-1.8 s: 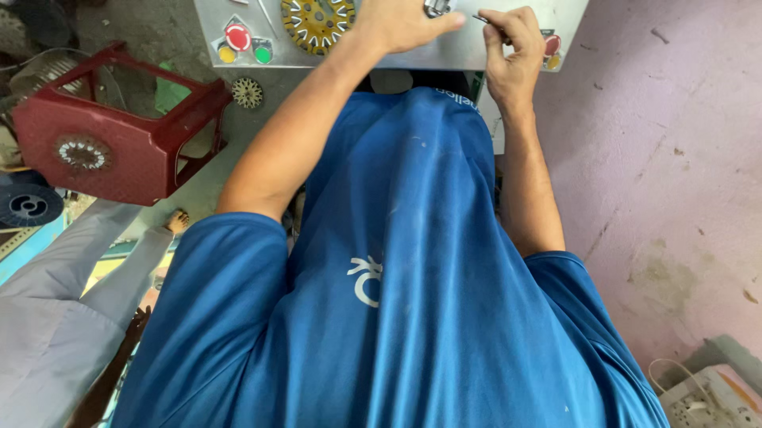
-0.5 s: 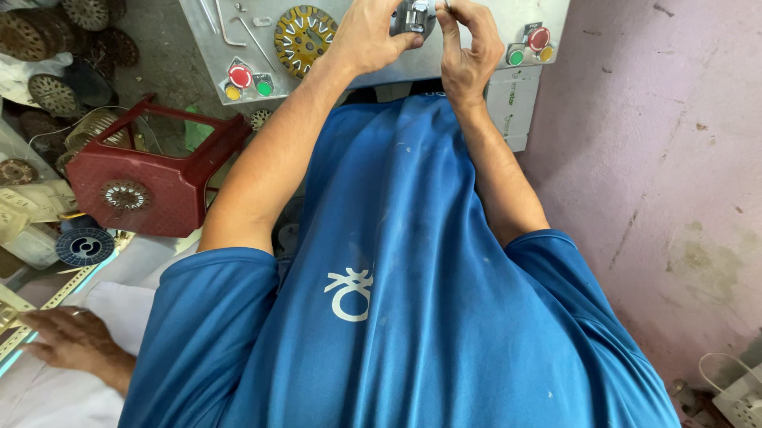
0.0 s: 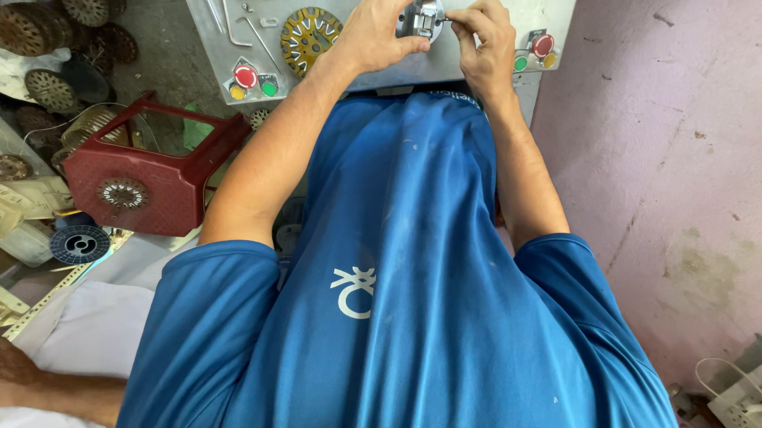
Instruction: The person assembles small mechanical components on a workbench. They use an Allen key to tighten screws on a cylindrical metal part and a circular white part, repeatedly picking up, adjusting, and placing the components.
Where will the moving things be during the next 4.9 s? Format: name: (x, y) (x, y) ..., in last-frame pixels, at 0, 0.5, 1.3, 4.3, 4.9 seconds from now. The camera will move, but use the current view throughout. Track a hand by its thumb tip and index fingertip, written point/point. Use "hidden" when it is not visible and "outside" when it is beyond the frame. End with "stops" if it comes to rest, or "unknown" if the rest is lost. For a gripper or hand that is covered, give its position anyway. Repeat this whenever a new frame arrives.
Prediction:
flanged cylindrical metal part: (423, 19) (422, 18) (430, 21) outside (384, 11)
Allen key: (449, 19) (444, 22) (446, 26) outside (412, 10)
left hand: (426, 47)/(421, 4) (428, 48)/outside (437, 49)/outside outside (391, 51)/outside
right hand: (453, 22)/(450, 14) (450, 28)/(446, 18) (444, 33)/(448, 18) outside (415, 14)/(406, 2)

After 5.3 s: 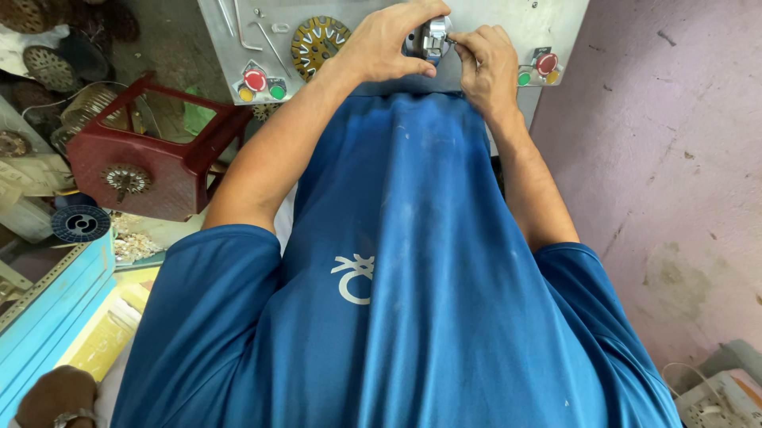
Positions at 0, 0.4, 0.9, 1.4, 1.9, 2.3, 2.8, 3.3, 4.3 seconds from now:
flanged cylindrical metal part: (430, 39) (431, 49) (438, 21) (438, 25) (429, 18) (431, 11) (418, 13) (417, 3) (435, 12)
Allen key: (454, 42) (485, 29) (462, 36) (457, 35) (446, 24) (453, 8) outside outside (455, 29)
left hand: (430, 77)/(442, 9) (437, 84)/(432, 27) (430, 59)/(416, 23) (427, 58)/outside (435, 51)/outside (432, 38)/outside (402, 46)/outside (429, 29)/outside (448, 40)/outside
right hand: (458, 44)/(453, 36) (483, 26)/(477, 21) (464, 38)/(459, 31) (461, 41)/(457, 31) (452, 31)/(446, 21) (458, 25)/(444, 23) (458, 6)/outside outside (452, 31)/(449, 3)

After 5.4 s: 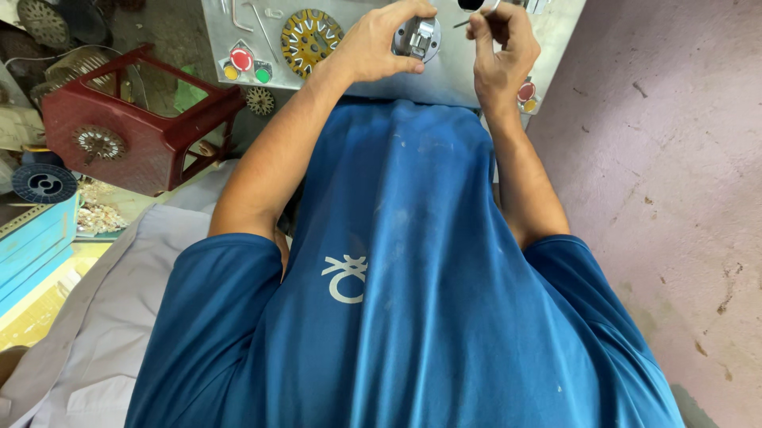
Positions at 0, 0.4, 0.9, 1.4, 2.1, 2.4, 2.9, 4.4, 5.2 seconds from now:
flanged cylindrical metal part: (418, 38) (423, 39) (425, 47) (425, 50) (424, 62) (424, 70) (416, 79) (420, 72) (432, 70)
Allen key: (474, 18) (454, 48) (449, 47) (463, 51) (451, 55) (451, 56) (479, 58) (482, 83) (458, 82)
left hand: (420, 72)/(429, 12) (425, 72)/(432, 12) (425, 79)/(433, 18) (424, 82)/(435, 18) (420, 94)/(434, 34) (411, 93)/(443, 49) (421, 97)/(411, 58) outside (433, 96)/(439, 40)
right hand: (472, 20)/(479, 19) (453, 46)/(452, 41) (441, 47)/(446, 39) (437, 53)/(452, 50) (444, 55)/(456, 47) (455, 59)/(455, 51) (492, 55)/(495, 52) (491, 72)/(496, 70) (450, 77)/(460, 60)

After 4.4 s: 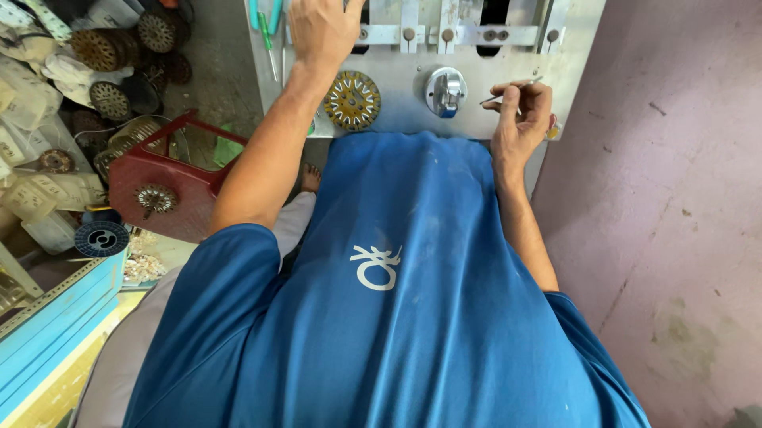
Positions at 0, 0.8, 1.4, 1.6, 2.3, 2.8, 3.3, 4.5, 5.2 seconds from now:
Allen key: (502, 96) (480, 99) (473, 71) (472, 73) (473, 83) (471, 86) (485, 103) (527, 7) (517, 54)
left hand: outside (456, 115)/(460, 66) (450, 106)/(448, 57) (450, 103)/(448, 55) (455, 109)/(455, 59) (454, 113)/(454, 65) (458, 119)/(460, 68) outside/(367, 1) outside
right hand: (511, 85)/(514, 84) (472, 96)/(480, 80) (465, 75)/(471, 69) (467, 77)/(470, 62) (470, 84)/(466, 75) (461, 87)/(469, 78) (465, 100)/(476, 87) (526, 17)/(520, 12) (494, 52)/(538, 34)

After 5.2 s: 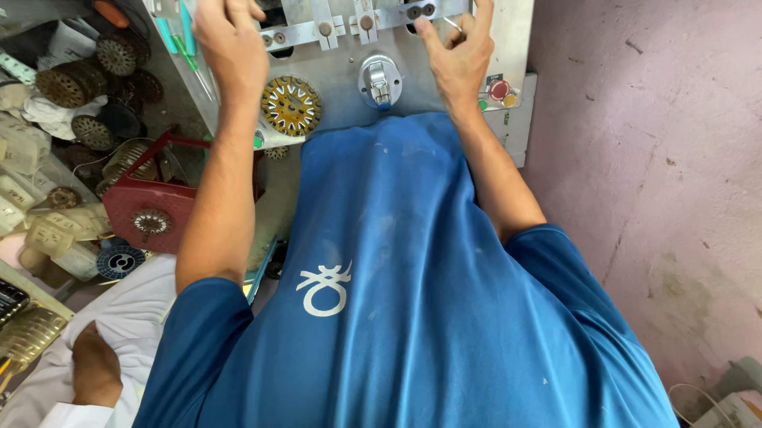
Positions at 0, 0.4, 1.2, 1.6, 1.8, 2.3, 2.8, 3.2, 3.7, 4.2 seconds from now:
Allen key: (451, 23) (459, 8) hidden hidden hidden (515, 40) hidden hidden hidden hidden
left hand: outside/(256, 5) (393, 14)/(396, 10) outside/(396, 3) unknown
right hand: (425, 26)/outside outside outside/(443, 13) unknown

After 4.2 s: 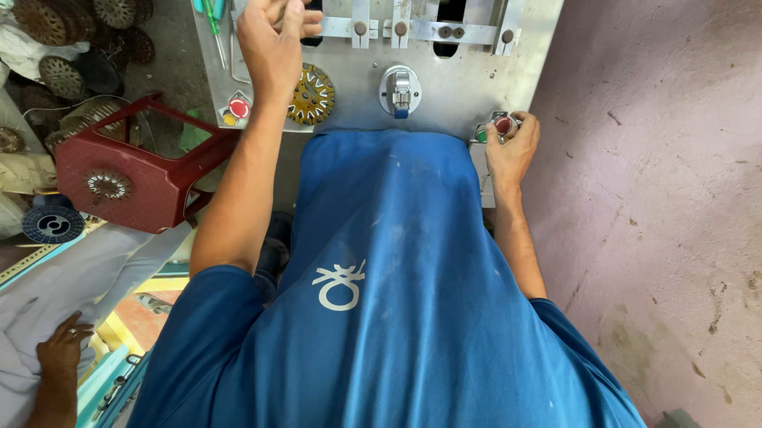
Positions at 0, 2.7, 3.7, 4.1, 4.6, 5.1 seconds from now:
flanged cylindrical metal part: (400, 92) (400, 92) (400, 92) (403, 91) (382, 92) (273, 92)
Allen key: hidden hidden (486, 18) (449, 86) (436, 86) (409, 97)
left hand: (297, 2)/outside (441, 38)/(431, 12) (439, 46)/outside (415, 115)/(414, 66) (394, 114)/(386, 69) (219, 64)/(275, 69)

